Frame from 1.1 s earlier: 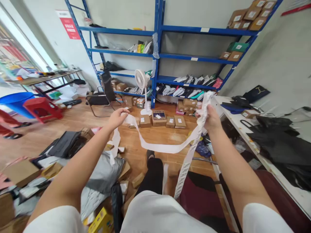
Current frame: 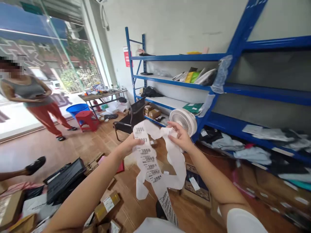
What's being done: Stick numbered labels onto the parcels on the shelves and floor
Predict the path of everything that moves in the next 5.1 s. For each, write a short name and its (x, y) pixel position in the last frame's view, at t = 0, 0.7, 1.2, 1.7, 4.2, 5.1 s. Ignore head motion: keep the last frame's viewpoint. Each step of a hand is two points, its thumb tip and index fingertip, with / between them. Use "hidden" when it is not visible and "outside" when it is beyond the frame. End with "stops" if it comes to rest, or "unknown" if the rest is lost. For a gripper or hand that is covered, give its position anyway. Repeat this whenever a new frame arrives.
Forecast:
long strip of numbered labels: (150, 162) (115, 116) (95, 103) (91, 93) (97, 83) (90, 86)
left hand: (144, 144)/(147, 139) (107, 130)/(109, 130) (91, 102)/(95, 102) (92, 90)/(93, 92) (97, 87)/(99, 89) (90, 84)/(91, 85)
right hand: (168, 136)/(168, 123) (128, 105)/(126, 101) (101, 99)/(99, 100) (93, 89)/(93, 85) (100, 75)/(101, 75) (91, 83)/(92, 83)

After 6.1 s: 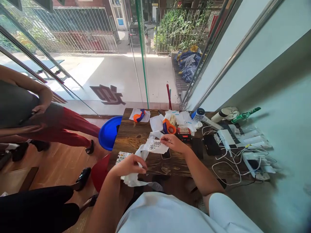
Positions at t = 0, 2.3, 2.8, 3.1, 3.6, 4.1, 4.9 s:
long strip of numbered labels: (143, 155) (67, 208) (63, 207) (66, 203) (70, 198) (87, 202) (90, 213)
torn piece of white backing paper: hidden (149, 152) (96, 106) (110, 131) (112, 141) stops
smartphone: (166, 154) (166, 154) (166, 154) (166, 154) (166, 154) (163, 147) (152, 170)
left hand: (148, 165)/(149, 164) (65, 191)/(72, 196) (61, 195)/(65, 200) unknown
right hand: (161, 142)/(159, 144) (134, 138)/(135, 140) (82, 115)/(87, 117) (94, 136)/(96, 130) (111, 166)/(116, 154) (152, 149)/(161, 146) (145, 171)/(142, 164)

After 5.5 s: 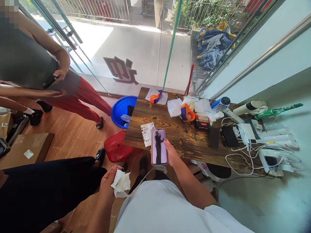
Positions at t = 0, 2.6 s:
long strip of numbered labels: (121, 183) (117, 176)
smartphone: (159, 146) (146, 140)
right hand: (163, 141)/(160, 138) (150, 133)/(147, 133)

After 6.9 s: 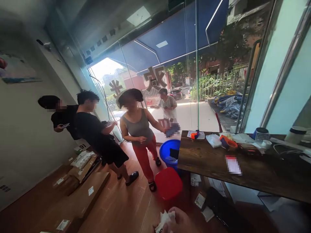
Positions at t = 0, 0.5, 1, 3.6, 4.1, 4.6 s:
long strip of numbered labels: (165, 221) (164, 206) (165, 198) (107, 200) outside outside
right hand: (167, 225)/(167, 219) (167, 211)/(172, 213) (166, 194)/(167, 194) (147, 179)/(150, 180) (121, 223)/(123, 223) outside

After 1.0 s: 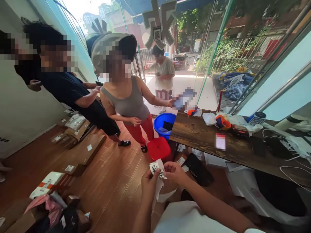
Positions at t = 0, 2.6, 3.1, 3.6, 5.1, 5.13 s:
long strip of numbered labels: (158, 173) (99, 164) (58, 211) outside outside outside
left hand: (159, 168)/(159, 167) (40, 179)/(34, 180) unknown
right hand: (161, 172)/(161, 169) (139, 147)/(142, 148) (114, 183)/(116, 181) (64, 230)/(64, 231) outside outside

